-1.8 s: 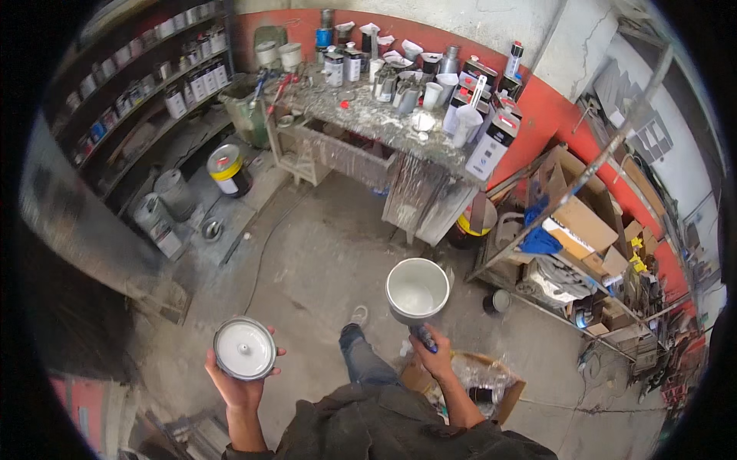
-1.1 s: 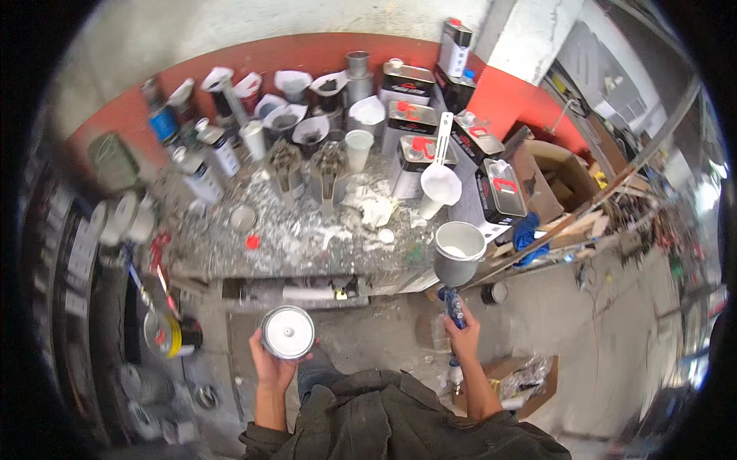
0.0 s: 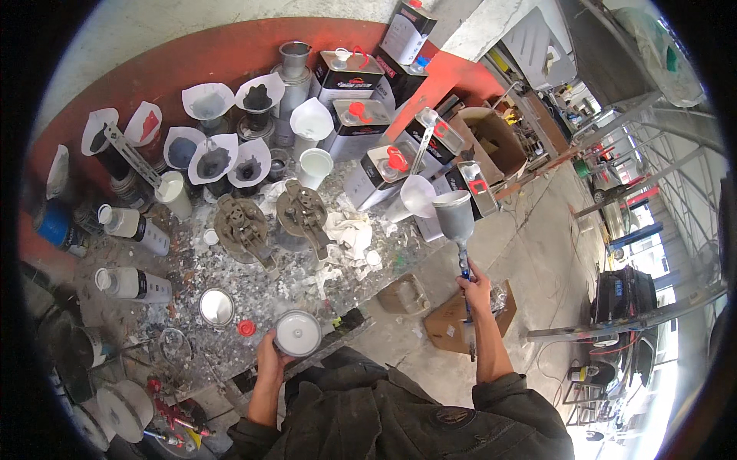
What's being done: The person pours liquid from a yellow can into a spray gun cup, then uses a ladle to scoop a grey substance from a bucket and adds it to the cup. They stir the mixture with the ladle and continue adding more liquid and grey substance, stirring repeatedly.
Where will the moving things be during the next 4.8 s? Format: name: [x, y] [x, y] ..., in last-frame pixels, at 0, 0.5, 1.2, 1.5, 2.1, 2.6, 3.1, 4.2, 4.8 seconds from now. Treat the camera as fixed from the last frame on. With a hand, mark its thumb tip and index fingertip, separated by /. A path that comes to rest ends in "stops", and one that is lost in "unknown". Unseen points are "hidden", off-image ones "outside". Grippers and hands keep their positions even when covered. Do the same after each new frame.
blue spray gun with grey cup: [459, 239] [465, 234] [470, 223] [471, 214] [477, 189] [473, 183] [493, 186] [324, 342] outside
round grey cup lid: [297, 333] [303, 326] [301, 327] [302, 328] [303, 328] [301, 332] [296, 345] [342, 456] outside
left hand: [270, 330]/[283, 329] [275, 322]/[288, 321] [273, 322]/[286, 321] [273, 325]/[287, 323] [275, 327]/[289, 325] [273, 332]/[287, 328] [267, 345]/[279, 340] outside outside/[361, 459]
right hand: [457, 280]/[467, 259] [467, 277]/[475, 255] [479, 267]/[485, 246] [486, 258]/[489, 234] [507, 231]/[497, 201] [508, 220]/[493, 194] [510, 234]/[512, 205] [355, 367]/[358, 359] outside/[278, 457]

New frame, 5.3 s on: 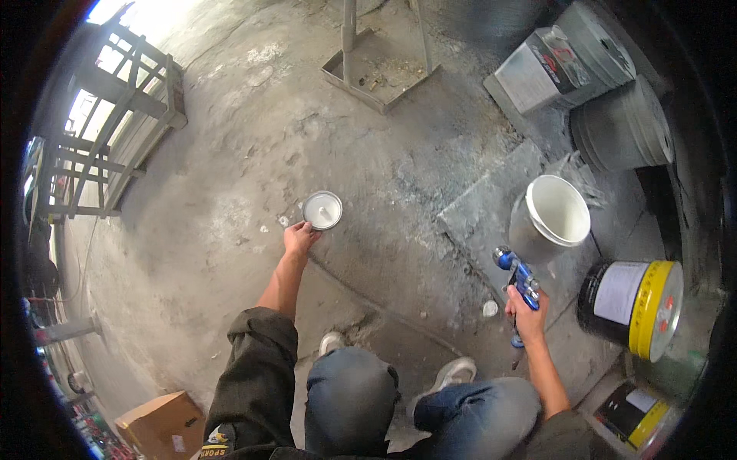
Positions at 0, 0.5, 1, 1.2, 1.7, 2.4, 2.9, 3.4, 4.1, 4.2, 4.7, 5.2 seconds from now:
blue spray gun with grey cup: [525, 250] [482, 235] [428, 264] [437, 282] [443, 302] [442, 326] [450, 333] [456, 333] [455, 335] [460, 333] [427, 314] [334, 310]
yellow and black can with red handle: [631, 305] [631, 305] [631, 305] [633, 301] [625, 328] [559, 327] [566, 347] [572, 344] [569, 337] [581, 341] [631, 312] [639, 316]
left hand: [308, 219]/[311, 220] [411, 274]/[415, 247] [394, 284]/[403, 270] [401, 301]/[408, 288] [413, 320]/[416, 306] [410, 336]/[410, 324] [417, 341]/[416, 329] [422, 342]/[421, 330] [423, 343]/[423, 331] [428, 341]/[429, 329] [410, 327]/[409, 314] [334, 329]/[328, 319]
right hand: [510, 286]/[511, 297] [432, 272]/[427, 263] [626, 304]/[627, 302] [672, 308]/[671, 306] [652, 324]/[643, 336] [522, 340]/[504, 350] [504, 354]/[497, 358] [507, 355]/[499, 361] [554, 353]/[538, 363] [587, 348]/[572, 354] [679, 311]/[676, 304] [523, 203]/[530, 187]

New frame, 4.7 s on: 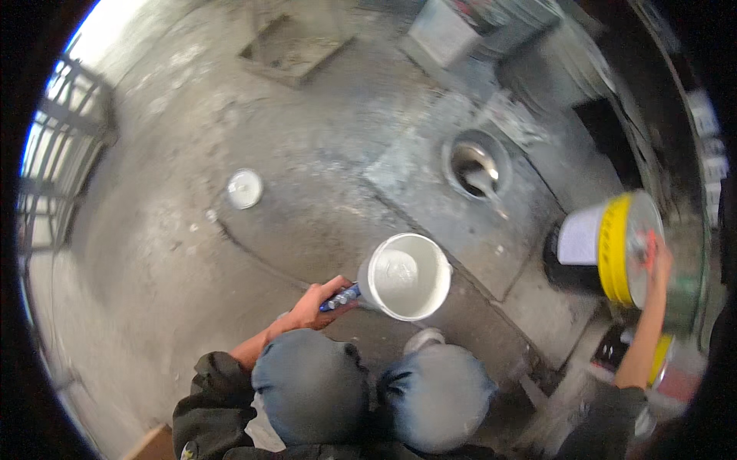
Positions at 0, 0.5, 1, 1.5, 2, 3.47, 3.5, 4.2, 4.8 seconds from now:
blue spray gun with grey cup: [371, 287] [272, 301] [232, 343] [261, 272] [337, 248] [579, 136] [577, 135] [588, 176] [630, 123]
round grey cup lid: [244, 189] [244, 189] [242, 194] [254, 211] [353, 223] [617, 102] [610, 101] [626, 154] [684, 135]
grey air hose: [276, 274] [276, 274] [276, 274] [276, 274] [276, 274] [325, 289] [323, 288] [293, 280] [362, 269]
left hand: [355, 305]/[351, 291] [276, 323]/[268, 313] [250, 359]/[244, 352] [259, 307]/[250, 299] [308, 282]/[305, 263] [245, 238]/[230, 239] [246, 238]/[231, 239] [228, 191]/[262, 192] [486, 256]/[470, 234]
right hand: [657, 236]/[651, 231] [450, 143]/[456, 126] [267, 213]/[239, 174] [297, 235]/[249, 180] [399, 264]/[334, 201] [552, 156]/[557, 168] [565, 160]/[571, 172] [567, 188]/[569, 195] [608, 123]/[611, 140]

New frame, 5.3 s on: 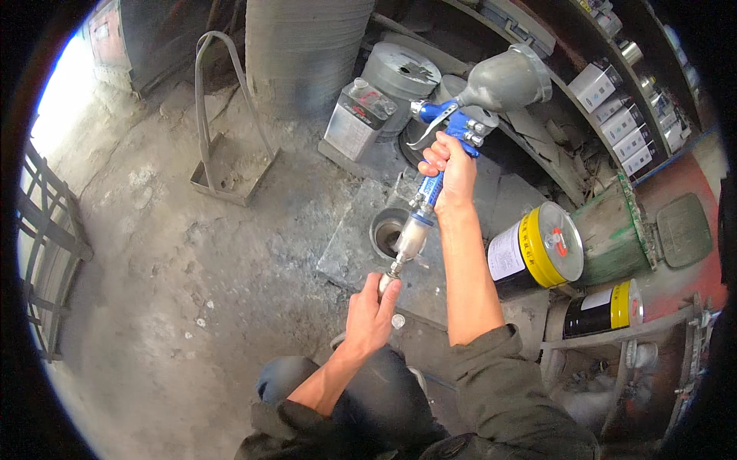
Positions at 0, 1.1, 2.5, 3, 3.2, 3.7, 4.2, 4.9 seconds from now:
blue spray gun with grey cup: [464, 110] [542, 203] [523, 194] [515, 179] [513, 180] [510, 176] [512, 178] [542, 213]
round grey cup lid: [531, 72] [595, 178] [553, 152] [531, 128] [529, 130] [529, 126] [533, 129] [589, 210]
grey air hose: [339, 340] [345, 326] [386, 311] [391, 315] [393, 314] [394, 313] [396, 311] [360, 303]
left hand: [399, 282]/[386, 283] [443, 303]/[430, 292] [514, 216]/[503, 209] [514, 198]/[496, 197] [514, 196]/[497, 196] [508, 197]/[496, 188] [501, 203]/[493, 198] [454, 281]/[454, 266]
right hand: [439, 132]/[448, 147] [513, 212]/[515, 212] [482, 205]/[522, 204] [482, 197]/[511, 194] [478, 200]/[512, 194] [475, 196]/[510, 188] [476, 201]/[507, 197] [521, 212]/[516, 217]

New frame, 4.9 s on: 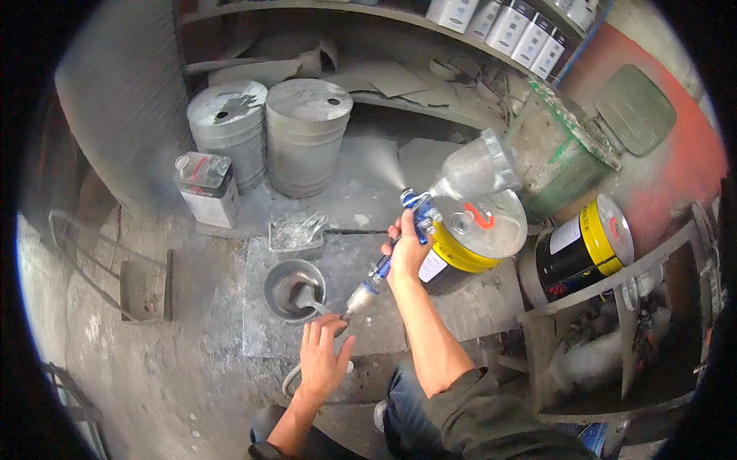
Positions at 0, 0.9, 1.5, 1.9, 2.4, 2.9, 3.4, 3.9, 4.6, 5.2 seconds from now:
blue spray gun with grey cup: [435, 195] [431, 203] [354, 209] [331, 221] [277, 346] [254, 386] [257, 427] [280, 433] [272, 415] [299, 388]
round grey cup lid: [500, 160] [493, 163] [425, 151] [417, 175] [242, 300] [217, 370] [220, 435] [247, 446] [236, 439] [223, 426]
grey air hose: [288, 379] [315, 367] [311, 379] [272, 329] [280, 429] [303, 433] stops
left hand: [351, 337]/[342, 322] [360, 341]/[353, 308] [301, 344]/[302, 332] [244, 354]/[252, 347] [228, 447]/[215, 450] [197, 447]/[189, 441] [235, 431]/[219, 413] [276, 456]/[266, 433] [259, 458]/[251, 424] [244, 431]/[202, 392]
right hand: [405, 210]/[403, 217] [432, 198]/[423, 212] [355, 203]/[355, 229] [320, 215]/[326, 244] [302, 372]/[310, 370] [282, 405]/[283, 390] [297, 425]/[276, 411] [314, 431]/[290, 420] [312, 413]/[288, 395] [328, 402]/[319, 382]

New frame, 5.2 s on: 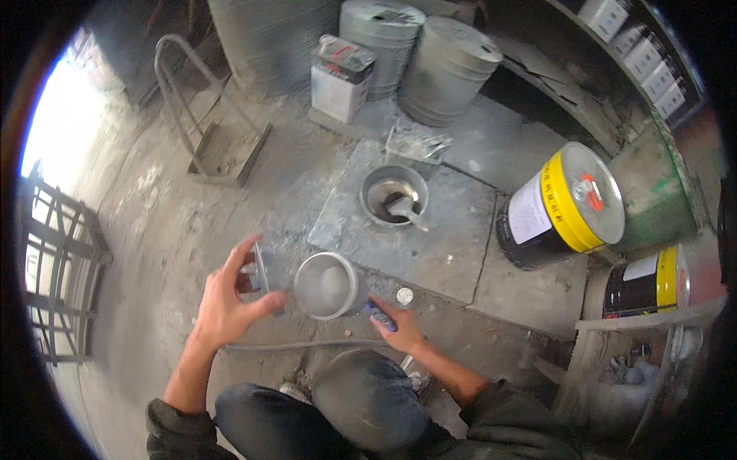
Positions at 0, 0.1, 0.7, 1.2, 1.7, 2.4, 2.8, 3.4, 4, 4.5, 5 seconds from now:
blue spray gun with grey cup: [350, 294] [365, 296] [455, 247] [478, 183] [476, 148] [480, 181] [495, 251] [368, 266] [328, 257] [332, 233] [333, 235]
round grey cup lid: [264, 276] [251, 267] [238, 261] [224, 267] [238, 278] [311, 244] [322, 224] stops
grey paint-covered brush: [408, 213] [408, 213] [408, 213] [408, 213] [408, 213] [408, 213] [408, 213] [408, 213] [408, 193] stops
left hand: [282, 298]/[257, 237] [267, 286]/[242, 230] [259, 279]/[229, 233] [262, 286]/[228, 234] [279, 298]/[250, 241] [295, 242]/[309, 242] [307, 232]/[296, 224] [340, 302]/[337, 300] [293, 275]/[278, 297] [304, 244]/[289, 275] [305, 246]/[288, 276]
right hand: [372, 322]/[373, 298] [379, 319]/[383, 298] [452, 296]/[460, 275] [492, 222]/[497, 200] [507, 184]/[500, 158] [476, 223]/[479, 216] [467, 287]/[464, 298] [376, 320]/[369, 303] [402, 192]/[411, 193] [405, 184]/[413, 196] [405, 185]/[416, 193]

